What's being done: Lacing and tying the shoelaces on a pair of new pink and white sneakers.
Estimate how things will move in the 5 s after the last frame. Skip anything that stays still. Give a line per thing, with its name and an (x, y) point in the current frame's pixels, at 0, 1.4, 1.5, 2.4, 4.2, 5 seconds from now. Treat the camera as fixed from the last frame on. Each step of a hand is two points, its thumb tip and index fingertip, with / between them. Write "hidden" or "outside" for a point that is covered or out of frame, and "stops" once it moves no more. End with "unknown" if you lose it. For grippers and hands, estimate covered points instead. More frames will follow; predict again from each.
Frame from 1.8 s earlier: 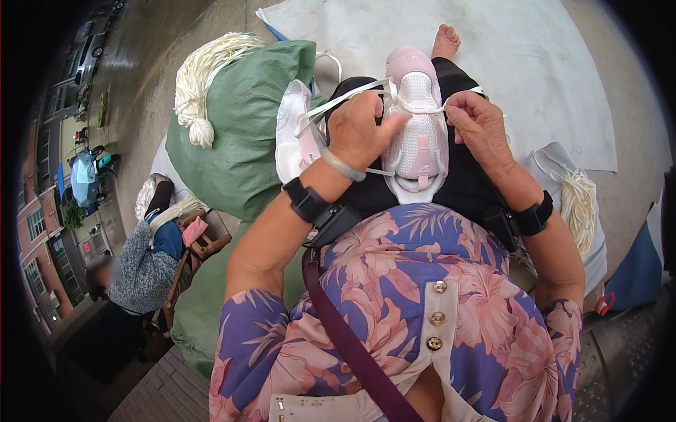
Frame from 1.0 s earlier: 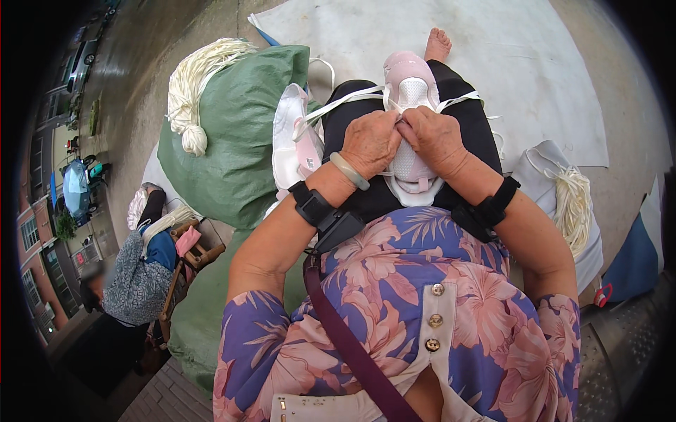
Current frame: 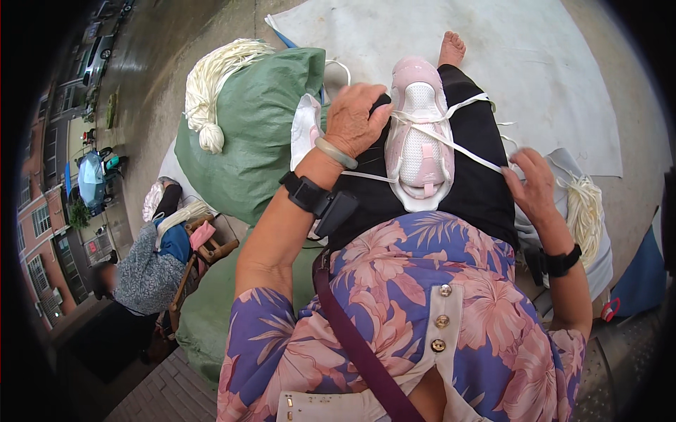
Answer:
left hand: (385, 101)/(380, 94) (394, 135)/(389, 120) (388, 133)/(380, 123) (420, 134)/(410, 130) (373, 138)/(370, 121) (306, 238)/(308, 236)
right hand: (508, 172)/(514, 161) (520, 202)/(526, 180) (491, 175)/(498, 143) (433, 149)/(437, 124) (448, 112)/(450, 122) (450, 123)/(451, 119)

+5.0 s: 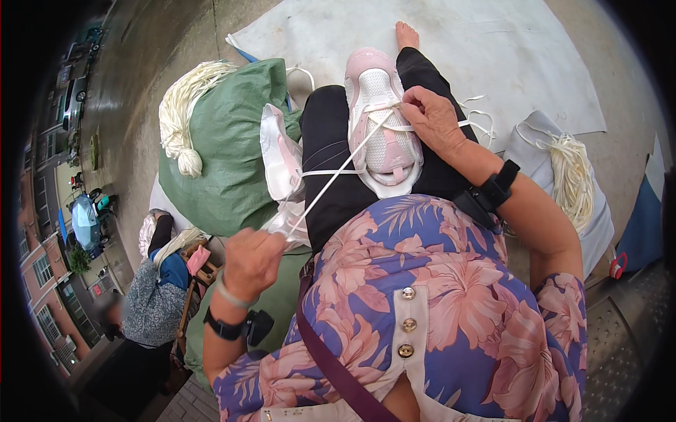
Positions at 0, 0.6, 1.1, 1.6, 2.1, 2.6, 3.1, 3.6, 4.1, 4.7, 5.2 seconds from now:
white shoelace: (382, 115) (379, 115) (380, 115) (382, 114) (376, 114) (379, 114) (379, 113) (376, 108) (373, 103) (377, 95) (377, 98)
left hand: (281, 245)/(281, 243) (183, 268)/(180, 263) (167, 279)/(167, 284) (169, 182)/(167, 191) (345, 130)/(351, 130) (354, 127)/(357, 128) (353, 122)/(351, 125) (362, 118)/(356, 122) (358, 107)/(352, 116) (363, 111)/(358, 122) (356, 115)/(359, 107)
right hand: (409, 106)/(410, 102) (593, 198)/(593, 194) (611, 212)/(609, 207) (610, 108)/(608, 117) (421, 108)/(418, 110) (410, 111)/(408, 111) (405, 119)/(413, 116) (380, 131)/(381, 138) (377, 125)/(374, 121) (379, 116)/(384, 110) (382, 118)/(383, 116)

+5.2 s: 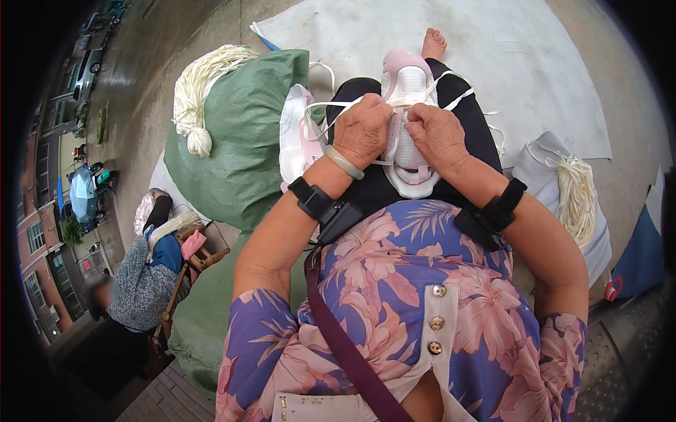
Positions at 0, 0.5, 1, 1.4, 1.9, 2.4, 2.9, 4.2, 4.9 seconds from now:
white shoelace: (408, 102) (408, 99) (419, 111) (409, 113) (398, 111) (397, 114) (411, 110) (403, 118) (407, 119)
left hand: (384, 117)/(388, 109) (391, 122)/(393, 118) (400, 113)/(401, 102) (387, 119)/(388, 117) (328, 106)/(333, 98) (375, 122)/(375, 115) (401, 126)/(403, 117) (262, 176)/(257, 178) (381, 140)/(377, 134)
right hand: (410, 123)/(410, 121) (410, 118)/(412, 113) (535, 179)/(536, 176) (462, 149)/(460, 127) (444, 153)/(445, 142) (563, 208)/(563, 211) (429, 151)/(442, 115) (424, 137)/(437, 102) (440, 115)/(440, 114)

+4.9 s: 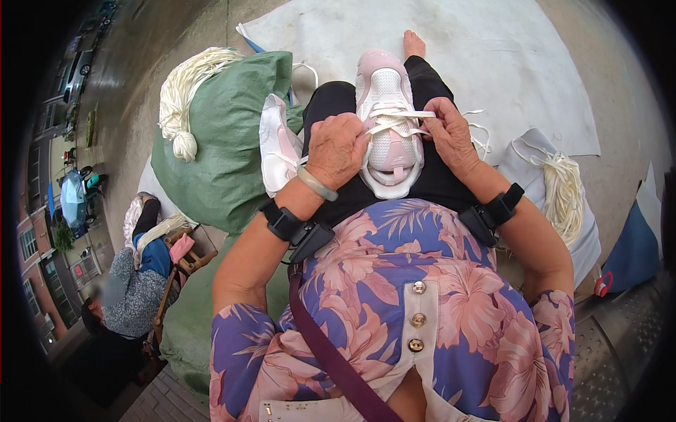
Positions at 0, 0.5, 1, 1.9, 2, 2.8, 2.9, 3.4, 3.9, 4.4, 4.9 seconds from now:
left hand: (365, 140)/(361, 134) (303, 191)/(295, 193) (294, 170)/(290, 163) (324, 158)/(323, 170) (332, 154)/(332, 165) (349, 113)/(346, 126) (351, 116)/(349, 126) (360, 130)/(361, 133) (368, 123)/(367, 127) (372, 121)/(374, 127) (377, 110)/(381, 115)
right hand: (425, 114)/(425, 113) (416, 125)/(415, 116) (452, 139)/(455, 134) (456, 148)/(454, 155) (449, 145)/(446, 152) (428, 122)/(428, 119) (428, 123)/(430, 119) (417, 131)/(421, 124) (401, 141)/(412, 138) (389, 137)/(391, 133) (400, 131)/(401, 128)

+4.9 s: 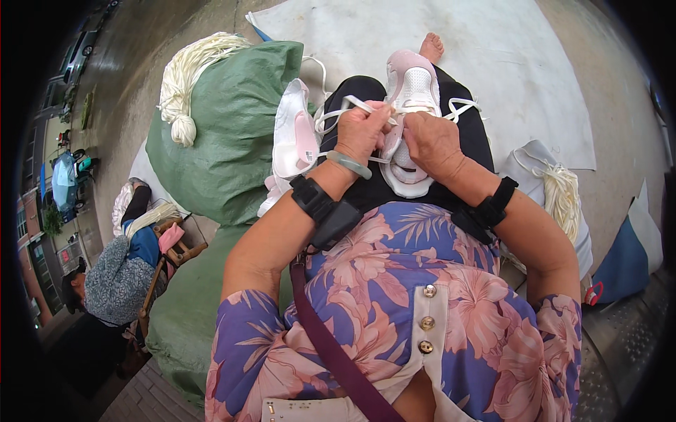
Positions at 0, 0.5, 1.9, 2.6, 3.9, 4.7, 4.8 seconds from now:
pink and white sneaker: (411, 123) (404, 125) (389, 123) (399, 123) stops
white shoelace: (410, 108) (408, 117) (404, 104) (392, 121) (398, 121) stops
left hand: (389, 108)/(391, 114) (359, 97)/(366, 102) (400, 126)/(399, 115) (230, 174)/(227, 174) (364, 128)/(365, 121) (349, 155)/(345, 157) (344, 159)/(342, 158)
right hand: (409, 132)/(411, 128) (529, 191)/(532, 192) (405, 133)/(409, 124) (425, 142)/(428, 128) (462, 152)/(464, 146) (513, 157)/(514, 148) (515, 157)/(516, 148)

